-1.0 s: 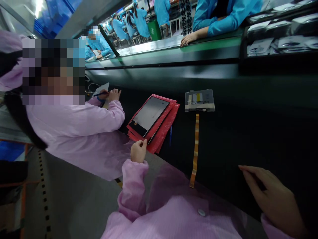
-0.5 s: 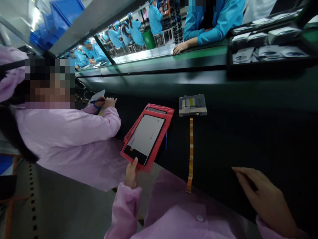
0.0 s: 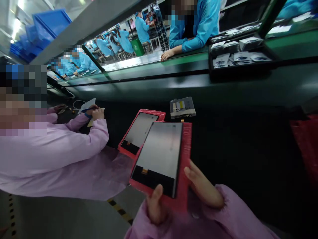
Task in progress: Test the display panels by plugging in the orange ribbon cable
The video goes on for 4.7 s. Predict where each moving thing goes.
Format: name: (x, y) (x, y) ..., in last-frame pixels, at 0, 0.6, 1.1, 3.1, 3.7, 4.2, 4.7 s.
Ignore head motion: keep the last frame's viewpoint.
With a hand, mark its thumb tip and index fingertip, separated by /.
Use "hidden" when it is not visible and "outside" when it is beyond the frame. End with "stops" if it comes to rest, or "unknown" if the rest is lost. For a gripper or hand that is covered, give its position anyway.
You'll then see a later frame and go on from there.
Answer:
display panel: (158, 158) (224, 157) (218, 151) stops
red bubble-wrap sleeve: (164, 165) (231, 160) (224, 154) stops
blue pen: (161, 142) (161, 141) (175, 144) hidden (214, 165) (201, 172) (169, 140)
orange ribbon cable: (182, 121) (182, 121) (182, 121) (182, 121) (182, 121) (182, 121) (180, 145)
left hand: (158, 183)/(170, 173) (164, 147)/(162, 143) (161, 200)/(151, 199) (184, 166)/(189, 159) (183, 161)/(186, 156) (181, 164)/(185, 162) (167, 149)/(167, 143)
right hand: (184, 166)/(176, 155) (241, 164)/(238, 155) (221, 169)/(217, 157) unknown

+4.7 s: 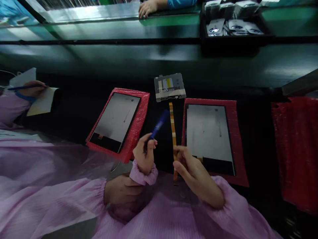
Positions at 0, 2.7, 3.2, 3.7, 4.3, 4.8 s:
orange ribbon cable: (174, 139) (174, 137) (172, 139) (181, 137) (190, 121) (186, 127)
left hand: (155, 141)/(153, 133) (111, 136)/(111, 128) (83, 104)/(87, 109) unknown
right hand: (176, 161)/(172, 154) (178, 185)/(174, 181) (170, 182)/(175, 192) (186, 179)/(179, 178) (207, 147)/(204, 145) (205, 153)/(201, 154)

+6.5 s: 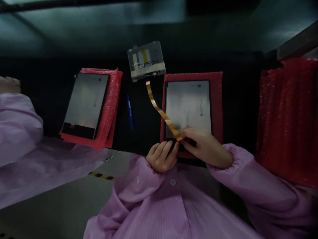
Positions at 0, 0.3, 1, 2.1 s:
left hand: (174, 154)/(179, 145) (175, 153)/(180, 142) (131, 74)/(133, 65) (152, 126)/(156, 125)
right hand: (182, 141)/(182, 144) (183, 139)/(178, 139) (197, 117)/(194, 115) (218, 141)/(216, 131)

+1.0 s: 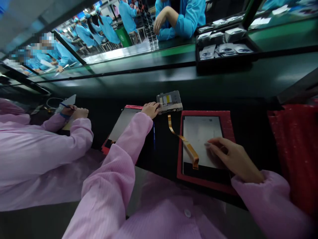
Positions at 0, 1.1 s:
left hand: (157, 109)/(159, 103) (172, 147)/(176, 147)
right hand: (210, 145)/(208, 143) (234, 170)/(231, 160)

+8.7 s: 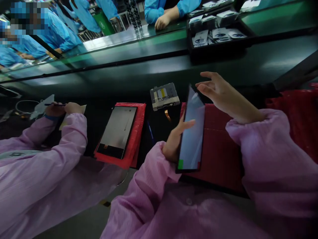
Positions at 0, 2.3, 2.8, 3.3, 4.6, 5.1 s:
display panel: (192, 131) (199, 134) (199, 135) hidden (206, 136) (207, 140)
left hand: (200, 122)/(201, 111) (151, 110)/(153, 99) (151, 111)/(153, 99) (151, 112)/(153, 101) (177, 160)/(179, 147) (187, 165)/(187, 153)
right hand: (200, 85)/(199, 76) (201, 91)/(202, 95) (201, 91)/(202, 94) unknown

